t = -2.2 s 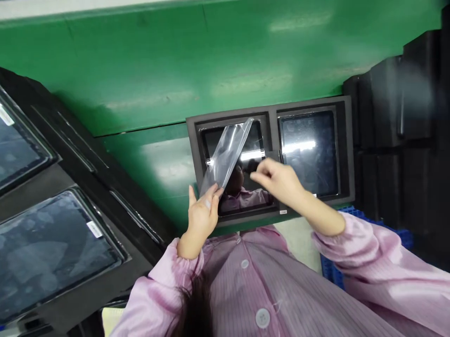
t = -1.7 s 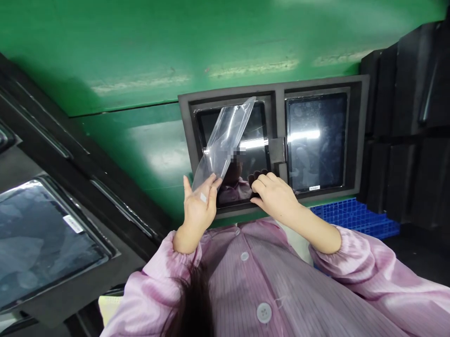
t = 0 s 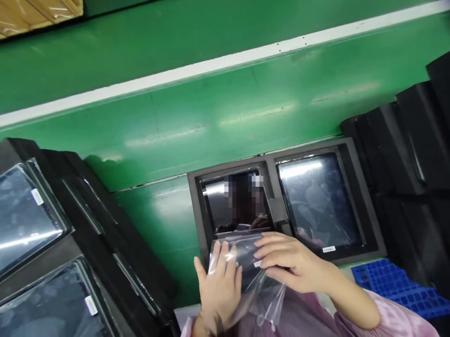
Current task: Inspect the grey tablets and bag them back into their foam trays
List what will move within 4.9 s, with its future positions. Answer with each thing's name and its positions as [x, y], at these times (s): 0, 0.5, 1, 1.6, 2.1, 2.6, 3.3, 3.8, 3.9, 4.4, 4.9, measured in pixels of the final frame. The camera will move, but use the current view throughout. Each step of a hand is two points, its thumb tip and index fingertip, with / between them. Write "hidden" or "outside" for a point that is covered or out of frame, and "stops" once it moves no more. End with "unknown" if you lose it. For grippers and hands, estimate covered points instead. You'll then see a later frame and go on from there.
clear plastic film: [250, 276] [239, 224] [238, 220] [231, 205] stops
clear plastic film: [320, 204] [320, 204] [320, 204] [320, 204] [325, 183] [294, 151] [312, 210] [325, 205] [323, 188] [322, 189] [330, 204]
left hand: [234, 265]/[235, 249] [245, 256]/[238, 245] [252, 209]/[241, 198] [302, 248]/[301, 240] [307, 236]/[309, 232] [263, 182]/[265, 190] [296, 238]/[298, 236] [292, 236]/[297, 237] [297, 235]/[299, 237] [294, 235]/[298, 237] [300, 243]/[304, 245]
right hand: [267, 274]/[263, 279] [234, 225]/[229, 213] [293, 183]/[288, 171] [365, 204]/[354, 190] [372, 226]/[370, 210] [387, 242]/[380, 229] [313, 237]/[308, 238] [337, 203]/[342, 215] [338, 192]/[339, 206] [344, 208]/[335, 206] [331, 185]/[336, 190]

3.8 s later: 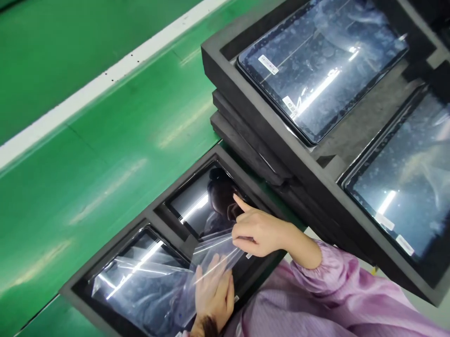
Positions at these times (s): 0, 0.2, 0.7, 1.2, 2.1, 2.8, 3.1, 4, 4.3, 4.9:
grey tablet: [141, 286] [141, 286] [141, 286] [141, 286] hidden hidden [170, 293] outside outside outside
grey tablet: [218, 215] [218, 215] [218, 215] [218, 215] hidden hidden [159, 309] outside outside outside
clear plastic film: [211, 262] [206, 239] [208, 239] [227, 243] hidden hidden hidden hidden hidden hidden
left hand: [225, 277]/[233, 272] [227, 276]/[233, 273] [225, 276]/[232, 272] [228, 289]/[236, 283] unknown
right hand: [234, 236]/[243, 245] [232, 223]/[241, 234] [244, 235]/[239, 234] [230, 212]/[240, 210] unknown

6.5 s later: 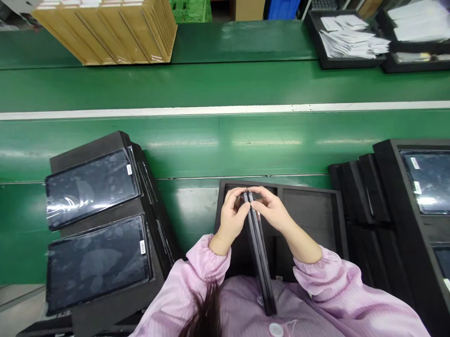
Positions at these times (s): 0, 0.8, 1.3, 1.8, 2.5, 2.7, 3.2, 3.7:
grey tablet: [257, 251] [257, 252] [259, 250] [260, 246] [269, 256] [269, 253] [279, 258] [279, 245]
grey tablet: [263, 251] [263, 252] [265, 251] [266, 247] [277, 257] [277, 254] [288, 258] [297, 243]
left hand: [248, 204]/[248, 192] [251, 213]/[247, 191] [255, 219]/[248, 189] [250, 243]/[245, 215] [249, 197]/[265, 189] [249, 195]/[264, 188] [273, 215]/[271, 206] [268, 196]/[266, 203]
right hand: [249, 204]/[247, 193] [251, 213]/[247, 192] [254, 221]/[247, 189] [264, 241]/[260, 209] [262, 201]/[252, 186] [262, 195]/[250, 182] [277, 212]/[269, 198] [294, 258]/[283, 243]

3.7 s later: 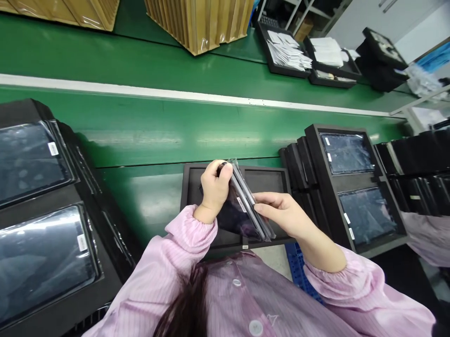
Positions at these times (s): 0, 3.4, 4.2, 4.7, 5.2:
grey tablet: [239, 204] hidden [170, 253] [185, 236] [220, 234]
grey tablet: [253, 199] outside [271, 272] [279, 213] [375, 310]
left hand: [228, 164]/[227, 173] [222, 325]/[217, 260] [189, 261]/[179, 233] [161, 266]/[154, 255] [183, 291]/[185, 252]
right hand: [251, 208]/[243, 203] outside [280, 223]/[265, 213] [252, 209]/[250, 198] [268, 208]/[283, 227]

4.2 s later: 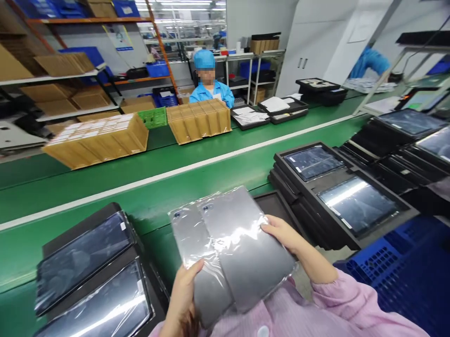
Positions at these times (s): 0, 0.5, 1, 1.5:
grey tablet: [197, 262] [204, 251] [219, 237] [234, 235]
grey tablet: [246, 247] [277, 225] [272, 235] [272, 235]
left hand: [207, 262]/[201, 252] [192, 270]/[188, 266] [203, 272]/[202, 254] [219, 275]/[220, 259]
right hand: [262, 226]/[257, 225] [262, 231]/[258, 223] [243, 215]/[258, 225] outside

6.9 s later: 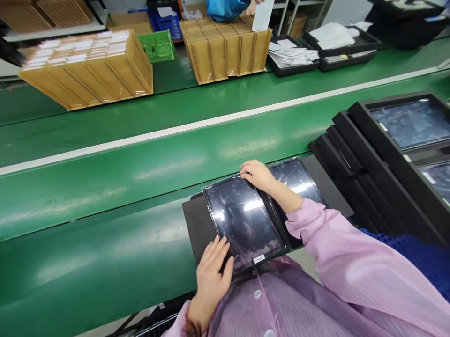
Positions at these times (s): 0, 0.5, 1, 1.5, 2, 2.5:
clear plastic film: [243, 221] [236, 276] [239, 214] [245, 221] stops
clear plastic film: [299, 192] [299, 192] [299, 192] [299, 192] [299, 192] [319, 213]
left hand: [227, 256]/[230, 242] [213, 235]/[213, 245] [218, 198]/[197, 180] [217, 194]/[198, 178] [298, 222]/[285, 200] [282, 209]/[279, 201]
right hand: [242, 174]/[239, 176] [288, 225]/[274, 225] [259, 211]/[262, 214] [289, 167]/[282, 169] unknown

